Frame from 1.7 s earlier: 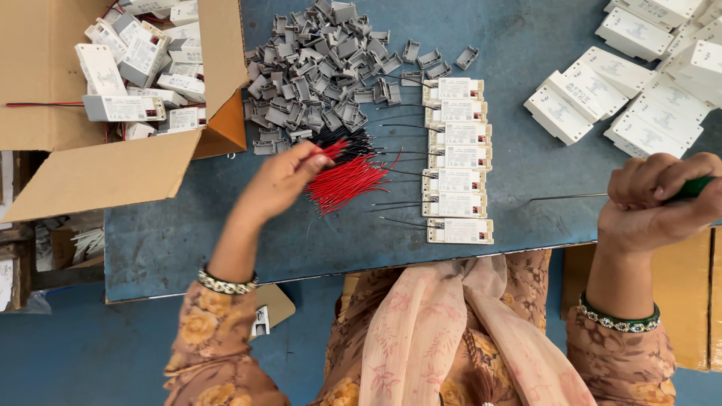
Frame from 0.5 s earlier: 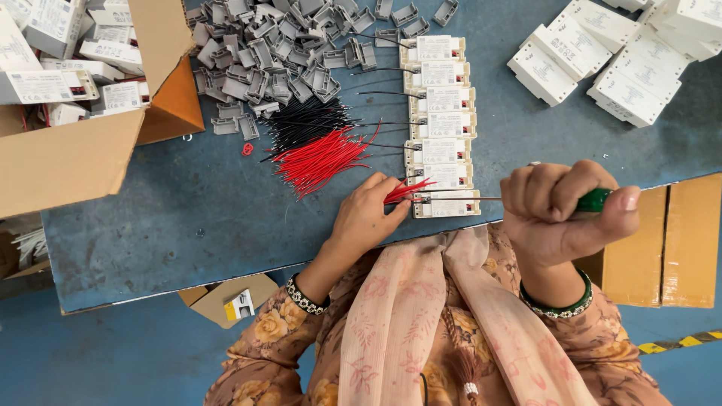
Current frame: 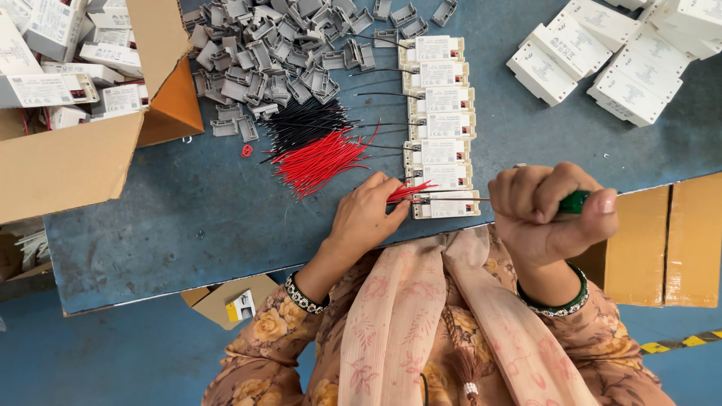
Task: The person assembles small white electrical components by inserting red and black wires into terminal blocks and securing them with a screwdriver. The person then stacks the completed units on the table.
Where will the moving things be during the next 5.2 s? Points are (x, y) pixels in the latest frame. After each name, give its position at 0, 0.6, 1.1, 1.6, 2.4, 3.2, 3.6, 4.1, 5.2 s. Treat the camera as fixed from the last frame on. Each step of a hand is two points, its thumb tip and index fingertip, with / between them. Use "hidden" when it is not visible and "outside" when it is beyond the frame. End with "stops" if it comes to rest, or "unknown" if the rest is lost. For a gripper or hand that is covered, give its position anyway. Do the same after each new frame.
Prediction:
green-handled screwdriver: (510, 201) (501, 204) (495, 204) (487, 208) (487, 215) (510, 167) (486, 159) (470, 167) (504, 160)
small bunch of red wires: (406, 192) (410, 192) (411, 193) (412, 194) (417, 196) (396, 169) (397, 169) (401, 169) (379, 152)
left hand: (407, 202)/(397, 194) (409, 204)/(402, 191) (409, 204)/(403, 190) (412, 204)/(404, 192) (414, 208)/(403, 199) (400, 178)/(394, 169) (401, 178)/(393, 169) (404, 178)/(397, 167) (377, 158)/(372, 155)
right hand: (620, 195)/(547, 220) (592, 201)/(529, 222) (579, 201)/(524, 222) (566, 209)/(512, 227) (555, 216)/(507, 234) (611, 147)/(536, 184) (569, 138)/(511, 173) (537, 156)/(495, 182) (600, 149)/(527, 172)

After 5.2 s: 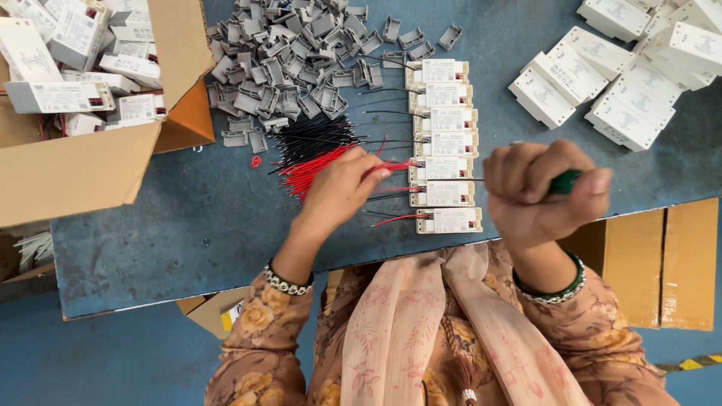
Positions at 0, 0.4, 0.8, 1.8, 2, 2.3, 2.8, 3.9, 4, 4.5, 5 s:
green-handled screwdriver: (513, 180) (518, 167) (499, 154) (485, 148) (484, 147) (480, 149) (476, 146) (476, 149) (475, 150) (473, 155) (481, 150)
small bunch of red wires: (387, 167) (409, 142) (401, 150) (401, 153) (401, 155) (401, 155) (402, 156) (402, 156) (401, 157) (406, 158) (408, 157)
left hand: (386, 173)/(379, 169) (414, 148)/(409, 139) (405, 165)/(398, 151) (406, 164)/(397, 155) (405, 166)/(396, 157) (405, 167)/(396, 159) (404, 168)/(396, 160) (405, 167)/(394, 159) (405, 167)/(393, 161) stops
right hand: (608, 174)/(535, 193) (617, 151)/(543, 178) (587, 133)/(525, 164) (562, 124)/(506, 154) (563, 123)/(505, 154) (554, 124)/(503, 155) (546, 115)/(499, 151) (540, 124)/(499, 151) (537, 125)/(498, 154) (533, 136)/(494, 163) (547, 128)/(502, 155)

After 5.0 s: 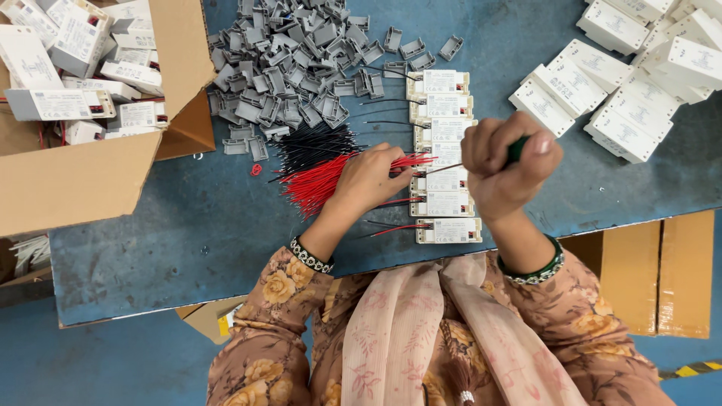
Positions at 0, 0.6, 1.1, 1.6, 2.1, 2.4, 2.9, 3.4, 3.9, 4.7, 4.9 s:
green-handled screwdriver: (482, 159) (523, 139) (512, 129) (500, 125) (492, 123) (487, 122) (486, 123) (507, 117) (519, 104) (497, 86) (491, 87)
small bunch of red wires: (406, 162) (385, 113) (403, 137) (401, 138) (402, 138) (404, 138) (406, 140) (388, 92) (402, 107) stops
left hand: (409, 174)/(396, 167) (386, 120)/(381, 120) (408, 151)/(401, 141) (405, 150)/(393, 141) (406, 151)/(396, 140) (408, 150)/(397, 140) (409, 149)/(397, 142) (387, 97)/(382, 96) (406, 115)/(401, 107) (408, 118)/(395, 116) (408, 119)/(396, 115)
right hand: (549, 139)/(502, 163) (628, 113)/(554, 144) (613, 99)/(543, 132) (591, 90)/(529, 125) (580, 87)/(519, 125) (570, 85)/(512, 125) (568, 89)/(512, 127) (606, 76)/(537, 116) (621, 59)/(552, 101) (591, 37)/(532, 82) (579, 38)/(523, 83)

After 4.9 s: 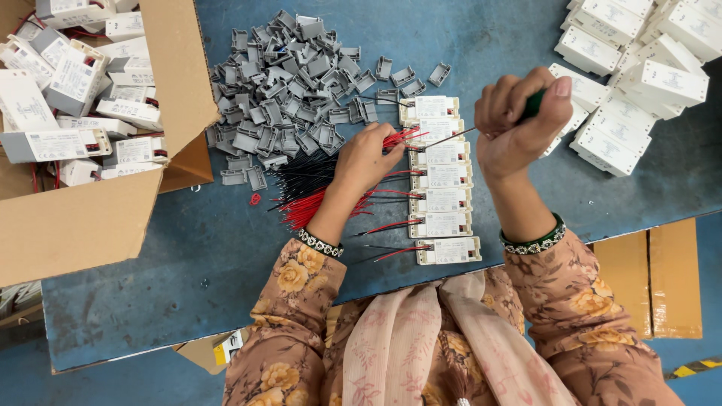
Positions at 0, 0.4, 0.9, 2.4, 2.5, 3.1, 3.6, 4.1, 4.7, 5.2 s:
green-handled screwdriver: (487, 123) (470, 122) (464, 127) (476, 82) (476, 81) (465, 81) (461, 81) (482, 62) (473, 49) (463, 48)
small bunch of red wires: (397, 139) (400, 141) (401, 143) (379, 114) (379, 113) (384, 113) (388, 112) (393, 70) (384, 93) (385, 91)
left hand: (403, 145)/(391, 142) (405, 148)/(393, 145) (408, 150)/(394, 147) (389, 119)/(380, 117) (388, 120)/(379, 118) (392, 121)/(380, 121) (395, 119)/(385, 119) (393, 73)/(388, 76) (392, 99)/(388, 97) (394, 98)/(387, 97)
right hand: (570, 82)/(517, 118) (534, 79)/(495, 118) (523, 86)/(488, 119) (558, 25)/(508, 68) (556, 24)/(505, 69) (530, 27)/(491, 68) (522, 25)/(485, 68) outside/(511, 45) outside/(502, 25) outside/(491, 28)

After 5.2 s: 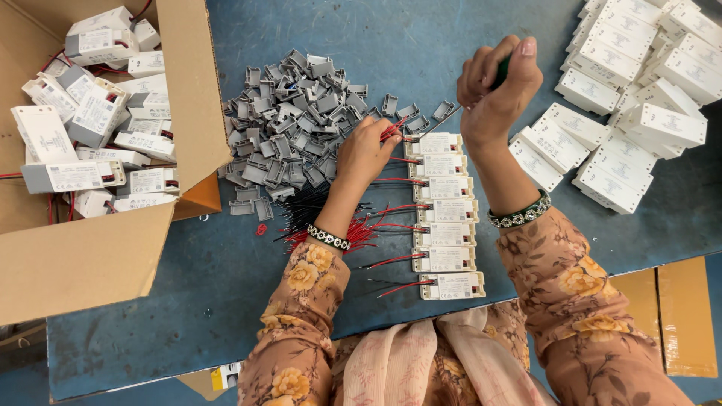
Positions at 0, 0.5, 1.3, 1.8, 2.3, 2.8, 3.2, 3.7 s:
green-handled screwdriver: (467, 100) (458, 108) (468, 106) (620, 244) (618, 253) (617, 271) (575, 255) (518, 208)
small bunch of red wires: (390, 131) (391, 134) (390, 133) (364, 124) (323, 248) hidden hidden hidden
left hand: (398, 137)/(391, 136) (400, 138)/(391, 139) (402, 132)/(390, 138) (364, 119)/(355, 121) (333, 250)/(328, 245) (301, 238)/(292, 222) (301, 166)/(279, 119) (279, 134)/(276, 121)
right hand: (535, 47)/(494, 82) (510, 57)/(478, 92) (537, 50)/(492, 83) outside/(659, 247) (720, 251)/(660, 252) (709, 299)/(670, 293) (616, 294)/(613, 283) (531, 248)/(547, 236)

